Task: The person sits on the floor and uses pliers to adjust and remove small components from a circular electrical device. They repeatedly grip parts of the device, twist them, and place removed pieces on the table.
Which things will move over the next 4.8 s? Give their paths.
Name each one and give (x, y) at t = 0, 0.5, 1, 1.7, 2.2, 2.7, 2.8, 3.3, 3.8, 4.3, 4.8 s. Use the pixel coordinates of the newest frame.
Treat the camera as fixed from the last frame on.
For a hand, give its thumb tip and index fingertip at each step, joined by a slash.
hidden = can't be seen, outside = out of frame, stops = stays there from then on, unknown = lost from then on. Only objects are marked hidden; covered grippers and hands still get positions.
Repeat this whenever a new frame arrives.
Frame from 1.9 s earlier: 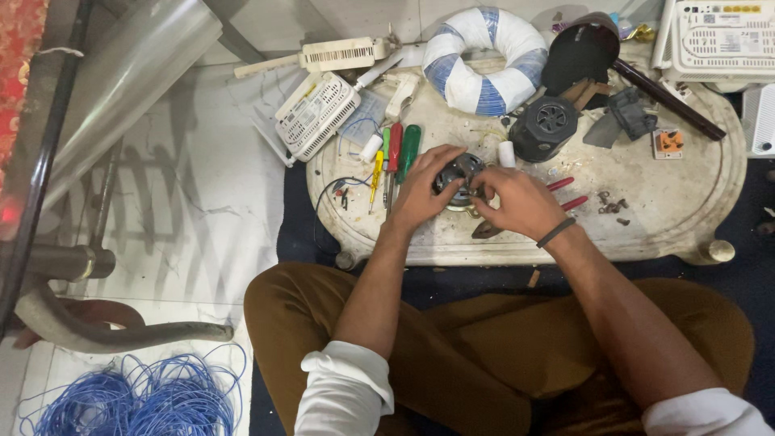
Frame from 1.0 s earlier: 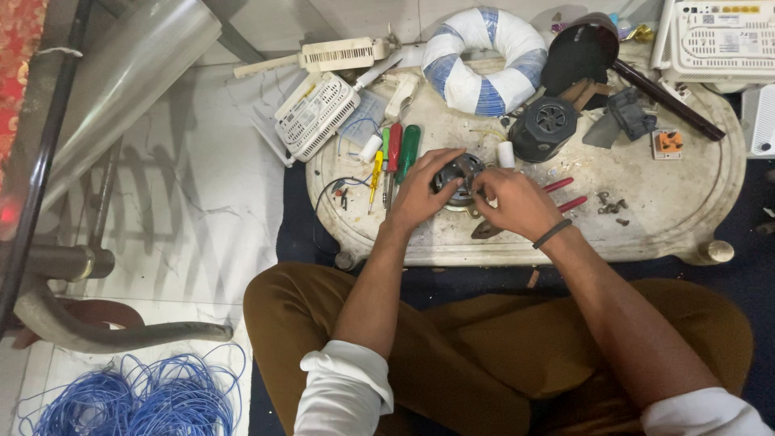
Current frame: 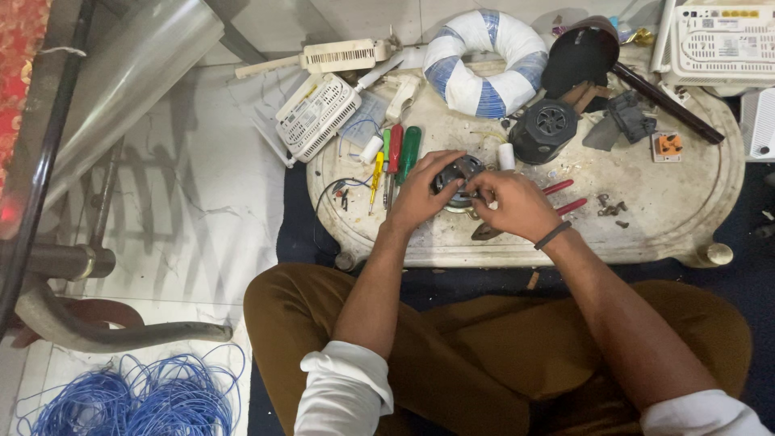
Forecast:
right hand: (475, 206)/(473, 193) (479, 205)/(474, 190) (482, 204)/(479, 189) (484, 205)/(474, 192) (486, 200)/(479, 188) (480, 206)/(469, 195) (488, 200)/(478, 186) (480, 208)/(468, 197) (494, 200)/(480, 190) (483, 202)/(471, 192) (477, 213)/(462, 203)

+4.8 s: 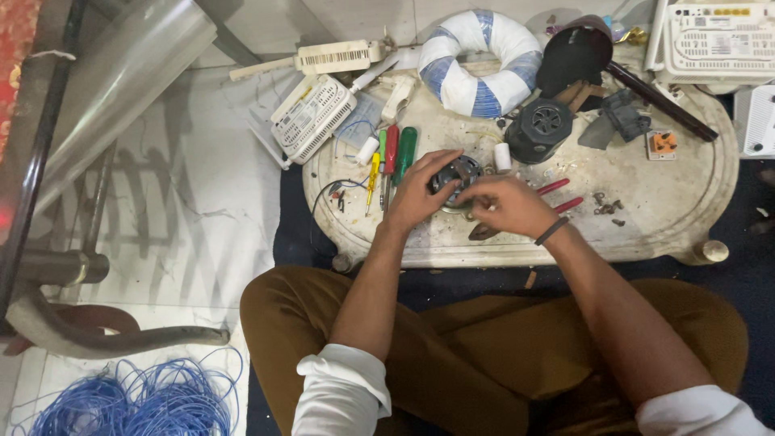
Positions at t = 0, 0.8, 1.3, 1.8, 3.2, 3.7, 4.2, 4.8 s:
small flat metal piece: hidden hidden (463, 171) (463, 172) (461, 170) (462, 167) (453, 168) (408, 152)
left hand: (459, 186)/(460, 150) (458, 185)/(460, 149) (458, 185)/(461, 150) (460, 184)/(462, 148) (461, 184)/(462, 150) (460, 181)/(462, 150) (456, 174)/(458, 150) (412, 147)/(421, 143)
right hand: (474, 211)/(459, 201) (476, 205)/(464, 197) (492, 196)/(478, 185) (480, 209)/(464, 193) (473, 202)/(467, 194) (486, 182)/(480, 172) (488, 208)/(486, 202) (486, 204)/(486, 197)

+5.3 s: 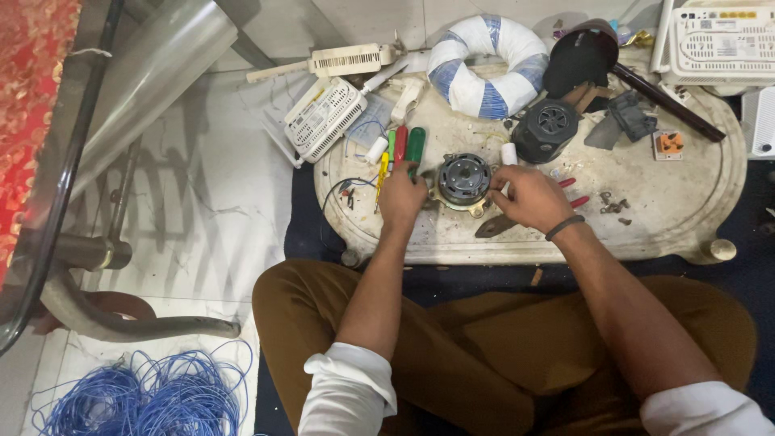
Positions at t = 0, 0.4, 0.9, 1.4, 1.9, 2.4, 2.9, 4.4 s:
left hand: (419, 176)/(413, 163) (424, 164)/(422, 156) (438, 173)/(452, 150) (439, 172)/(451, 149) (439, 169)/(451, 150) (438, 163)/(452, 151) (443, 165)/(455, 158) (439, 156)/(452, 158)
right hand: (491, 197)/(495, 186) (483, 192)/(493, 166) (461, 218)/(476, 153) (461, 214)/(476, 152) (460, 216)/(479, 147) (461, 214)/(479, 149) (462, 215)/(484, 149) (461, 212)/(488, 145)

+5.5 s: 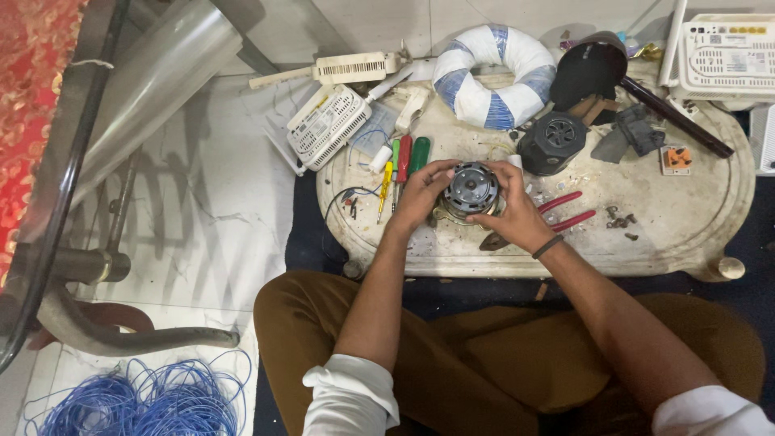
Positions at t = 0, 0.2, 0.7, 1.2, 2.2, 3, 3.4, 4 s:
round dark slotted motor rotor: (471, 188) (470, 189) (470, 187) (472, 185) (504, 154) (518, 156) (519, 163) (508, 168)
black vented plastic housing: (552, 143) (552, 143) (552, 143) (552, 143) (552, 143) (567, 132) (577, 136) (568, 143)
right hand: (467, 221)/(491, 165) (468, 220)/(487, 174) (467, 222)/(483, 163) (468, 219)/(483, 154) (489, 182)/(535, 134) (502, 185)/(536, 133) (503, 190)/(538, 146) (503, 192)/(506, 157)

